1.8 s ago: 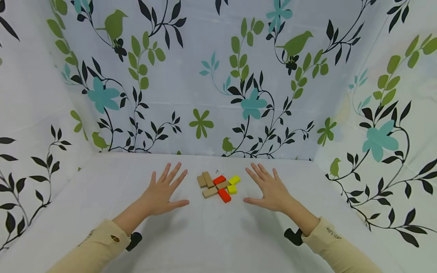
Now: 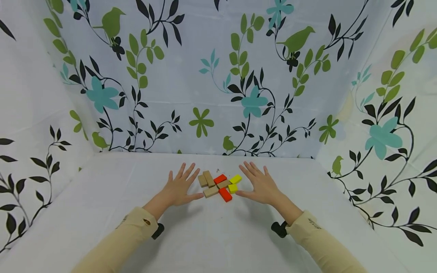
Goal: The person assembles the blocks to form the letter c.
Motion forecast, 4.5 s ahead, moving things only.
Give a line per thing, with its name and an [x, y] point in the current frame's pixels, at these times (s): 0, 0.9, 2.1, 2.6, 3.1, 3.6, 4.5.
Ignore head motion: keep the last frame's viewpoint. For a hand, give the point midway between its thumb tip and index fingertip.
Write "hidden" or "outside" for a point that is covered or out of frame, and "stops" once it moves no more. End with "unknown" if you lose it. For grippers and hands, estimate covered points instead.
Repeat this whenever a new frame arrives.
long plain wooden block: [209, 179] [209, 179] [209, 179] [207, 178] [206, 180] [204, 182] [203, 188]
short plain wooden block: [211, 192] [211, 192] [211, 192] [211, 192] [211, 192] [212, 194] [213, 202]
left hand: [198, 181] [206, 185] [213, 192] [212, 195] [210, 199] [206, 203] [200, 210]

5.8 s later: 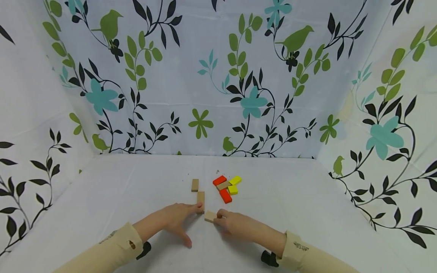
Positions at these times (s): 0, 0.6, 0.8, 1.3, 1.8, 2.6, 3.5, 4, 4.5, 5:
short plain wooden block: [211, 217] [208, 223] [206, 224] stops
right hand: [215, 230] [210, 238] [208, 239] [203, 240] [202, 240] [203, 238] [206, 218] [213, 193] [216, 184] [217, 183]

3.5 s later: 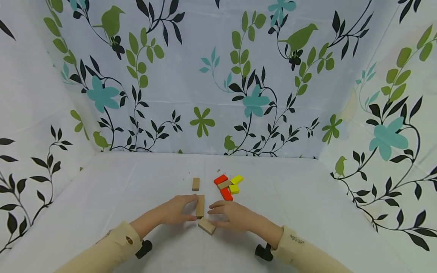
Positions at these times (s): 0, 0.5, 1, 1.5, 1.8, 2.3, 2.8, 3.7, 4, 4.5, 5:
red block: [221, 179] [221, 179] [221, 179] [221, 179] [219, 179] [217, 181] [212, 185] [206, 188] stops
right hand: [207, 218] [214, 192] [217, 184] [218, 182] [219, 183] [217, 184] [212, 188] [206, 191] stops

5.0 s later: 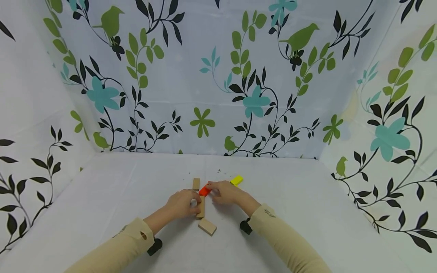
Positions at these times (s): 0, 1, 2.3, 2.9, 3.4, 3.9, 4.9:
short plain wooden block: hidden [223, 188] [224, 195] [227, 200] [226, 200] [224, 198] [220, 188]
red block: [226, 197] [226, 197] [229, 205] [229, 211] stops
yellow block: [237, 180] [237, 180] [241, 183] [243, 188] hidden hidden hidden
small yellow block: hidden [232, 189] [233, 196] [235, 207] stops
left hand: [197, 206] [197, 195] [202, 195] [202, 198] stops
right hand: [206, 192] [221, 189] [223, 198] [226, 201] [225, 200] [222, 198] [219, 188]

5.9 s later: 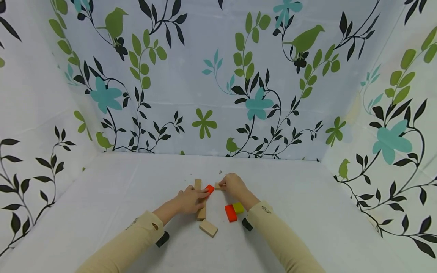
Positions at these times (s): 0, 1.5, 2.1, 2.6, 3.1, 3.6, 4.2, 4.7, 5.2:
short plain wooden block: [198, 184] [198, 184] [198, 184] [198, 184] [198, 184] [196, 185] [194, 187] [193, 189] [189, 194]
left hand: [204, 200] [202, 201] [202, 199] [201, 195] [196, 193] [193, 195] [191, 197] [189, 199] [184, 202]
right hand: [218, 186] [216, 188] [216, 185] [230, 185] [238, 193] [238, 192] [235, 192] stops

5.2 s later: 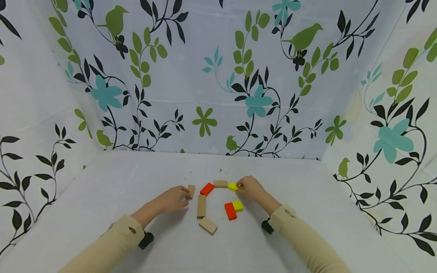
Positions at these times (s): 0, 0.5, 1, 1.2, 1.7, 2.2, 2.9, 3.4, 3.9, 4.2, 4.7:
short plain wooden block: [190, 191] [183, 208] [182, 220] [182, 225] [191, 241] [207, 244] [217, 246] [222, 239] [223, 234] stops
left hand: [186, 200] [178, 213] [176, 224] [175, 229] [183, 244] [197, 251] [208, 243] [204, 240] [202, 240] [202, 240] [205, 240]
right hand: [233, 189] [234, 185] [230, 191] [229, 195] [227, 208] [222, 228] [220, 248] [224, 242] [223, 238] [223, 238] [227, 218]

